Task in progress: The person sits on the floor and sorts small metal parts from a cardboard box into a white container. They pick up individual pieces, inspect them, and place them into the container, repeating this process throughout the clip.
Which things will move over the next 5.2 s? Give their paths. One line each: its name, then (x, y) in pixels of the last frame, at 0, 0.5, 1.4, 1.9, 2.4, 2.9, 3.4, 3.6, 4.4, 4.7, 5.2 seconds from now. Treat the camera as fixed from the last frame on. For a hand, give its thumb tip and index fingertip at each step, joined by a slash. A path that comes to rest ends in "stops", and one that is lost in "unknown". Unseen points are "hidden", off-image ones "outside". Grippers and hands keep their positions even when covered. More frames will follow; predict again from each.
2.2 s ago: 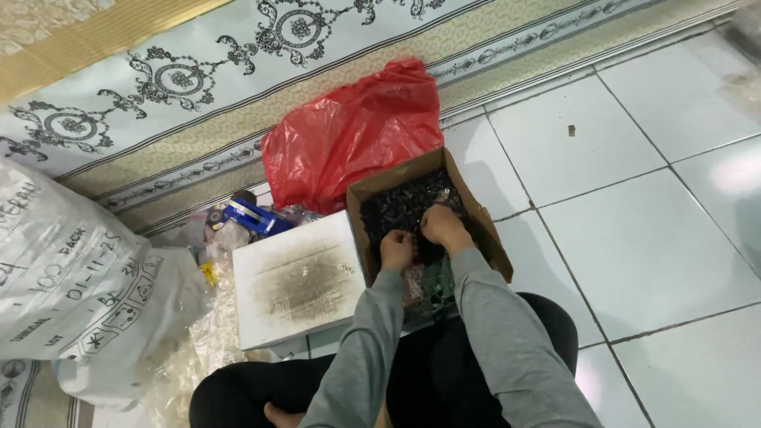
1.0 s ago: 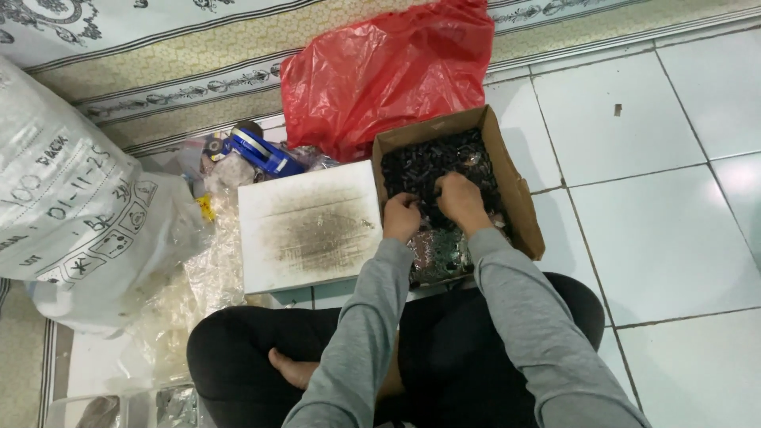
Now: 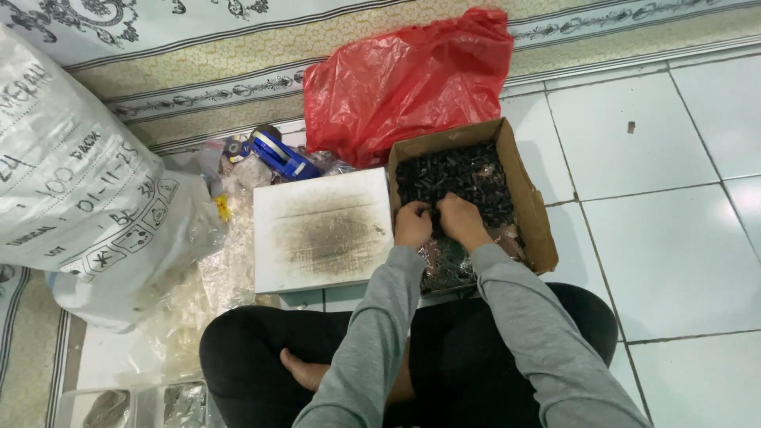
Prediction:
small black metal part: hidden hidden hidden (389, 238) (328, 349) (312, 372) (337, 342) (346, 294) (369, 183) (371, 185) (375, 192)
left hand: (426, 212)/(428, 207) (423, 211)/(425, 205) (430, 201)/(432, 195) (382, 241)/(387, 230) (308, 368)/(308, 352) (290, 393)/(290, 382) (320, 358)/(320, 348) (332, 304)/(333, 293) (343, 210)/(344, 188) (347, 212)/(346, 188) (399, 250)/(402, 236)
right hand: (448, 212)/(444, 215) (444, 210)/(444, 218) (445, 191)/(445, 185) (422, 226)/(418, 218) (330, 357)/(326, 352) (302, 386)/(305, 390) (331, 351)/(330, 353) (341, 301)/(342, 291) (362, 189)/(361, 185) (364, 192)/(359, 179) (439, 208)/(442, 196)

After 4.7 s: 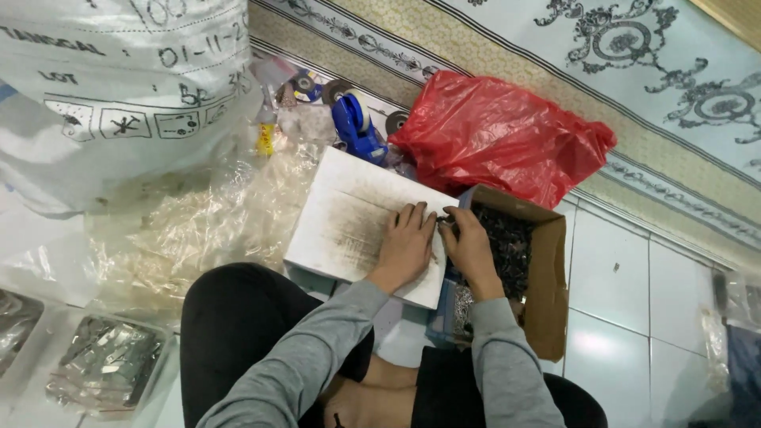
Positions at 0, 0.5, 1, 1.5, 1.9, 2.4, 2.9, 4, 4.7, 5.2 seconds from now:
left hand: (426, 237)/(435, 215) (464, 301)/(474, 290) (489, 270)/(485, 273) (488, 293)/(490, 284) (486, 277)/(484, 275) (487, 291)/(487, 291) (496, 298)/(494, 291) (448, 363)/(447, 346) (450, 365)/(453, 351) (453, 362)/(453, 346)
right hand: (442, 225)/(444, 210) (468, 263)/(473, 254) (471, 259)/(471, 252) (472, 269)/(468, 268) (484, 282)/(483, 276) (506, 281)/(504, 276) (549, 302)/(548, 292) (448, 337)/(447, 325) (452, 360)/(449, 346) (456, 360)/(454, 343)

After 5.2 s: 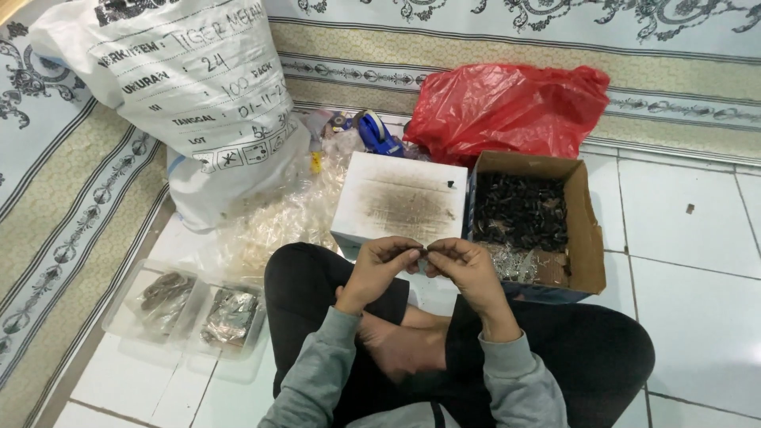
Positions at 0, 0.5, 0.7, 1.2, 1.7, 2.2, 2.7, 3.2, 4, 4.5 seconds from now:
small black metal part: (423, 251) (424, 248) (431, 242) (441, 187) (438, 184) (441, 189) stops
left hand: (420, 253)/(423, 246) (423, 251)/(426, 245) (428, 243)/(431, 236) (420, 197)/(428, 182) (428, 202)/(426, 180) (430, 202)/(428, 183) (438, 220)/(445, 207) (499, 234)/(500, 218) (492, 224)/(493, 228) (488, 225)/(490, 229)
right hand: (428, 257)/(427, 246) (428, 251)/(423, 250) (434, 243)/(431, 240) (444, 187)/(446, 184) (441, 185)/(442, 181) (443, 185)/(444, 175) (504, 236)/(509, 229) (506, 231)/(502, 226) (505, 233)/(497, 237) (506, 228)/(505, 231)

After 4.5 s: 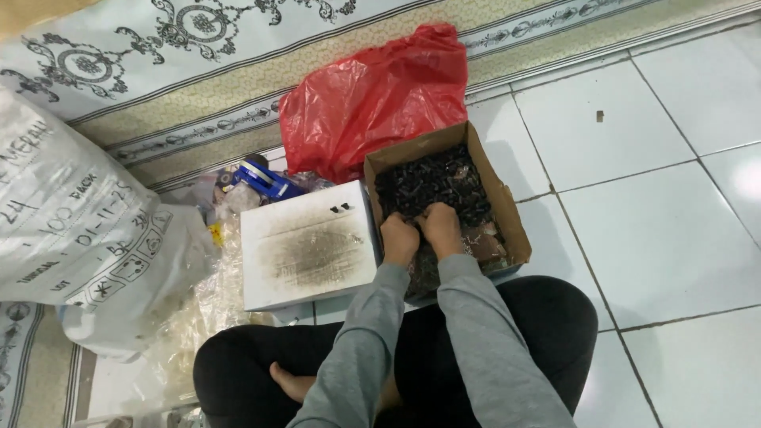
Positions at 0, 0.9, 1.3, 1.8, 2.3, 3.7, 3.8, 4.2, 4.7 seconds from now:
small black metal part: hidden hidden hidden (301, 327) (259, 398) (315, 219) (318, 214) (327, 214) (330, 216)
left hand: (402, 223)/(407, 225) (412, 217)/(410, 220) (415, 214)/(415, 211) (296, 334)/(298, 318) (255, 409)/(254, 389) (297, 244)/(292, 225) (304, 242)/(299, 223) (317, 239)/(309, 219) (322, 238)/(313, 218)
right hand: (422, 217)/(423, 219) (426, 223)/(425, 221) (438, 213)/(439, 212) (344, 304)/(343, 306) (263, 398)/(266, 399) (318, 220)/(319, 218) (321, 214)/(320, 212) (331, 214)/(328, 211) (341, 208)/(339, 196)

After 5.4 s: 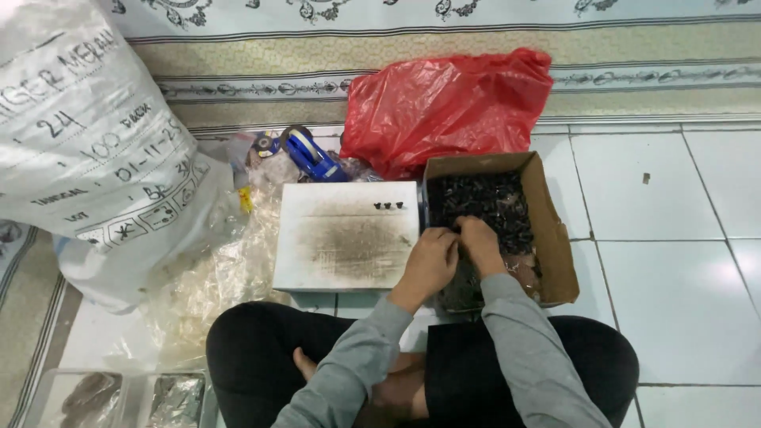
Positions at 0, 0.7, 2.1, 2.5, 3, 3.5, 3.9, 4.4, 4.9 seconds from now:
left hand: (456, 244)/(457, 242) (470, 226)/(469, 225) (462, 226)/(466, 220) (465, 226)/(467, 220) (454, 232)/(454, 237) (453, 231)/(455, 239) stops
right hand: (458, 233)/(457, 227) (479, 224)/(475, 225) (483, 248)/(479, 246) (480, 247)/(477, 252) (463, 252)/(467, 240) (477, 243)/(472, 239) (467, 243)/(467, 250) (472, 247)/(469, 249) (474, 237)/(477, 233)

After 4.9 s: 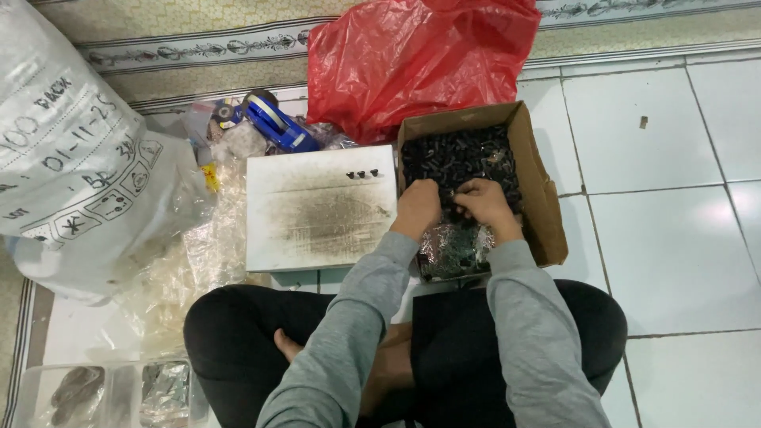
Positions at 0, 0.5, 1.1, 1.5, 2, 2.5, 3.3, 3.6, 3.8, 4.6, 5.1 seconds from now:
small black metal part: hidden hidden hidden (429, 202) (365, 302) (321, 351) (327, 306) (331, 264) (323, 212) (338, 167) (340, 168)
left hand: (426, 199)/(429, 207) (429, 197)/(430, 204) (441, 194)/(446, 192) (421, 211)/(424, 197) (357, 313)/(360, 292) (316, 361)/(320, 343) (323, 313)/(326, 299) (323, 268)/(326, 256) (313, 216)/(318, 205) (329, 192)/(321, 170) (335, 194)/(326, 169)
right hand: (454, 199)/(457, 194) (453, 208)/(454, 207) (460, 202)/(458, 194) (444, 205)/(442, 197) (380, 296)/(375, 292) (328, 349)/(331, 346) (334, 306)/(336, 304) (339, 266)/(343, 260) (329, 217)/(334, 207) (343, 169)/(339, 164) (347, 172)/(340, 158)

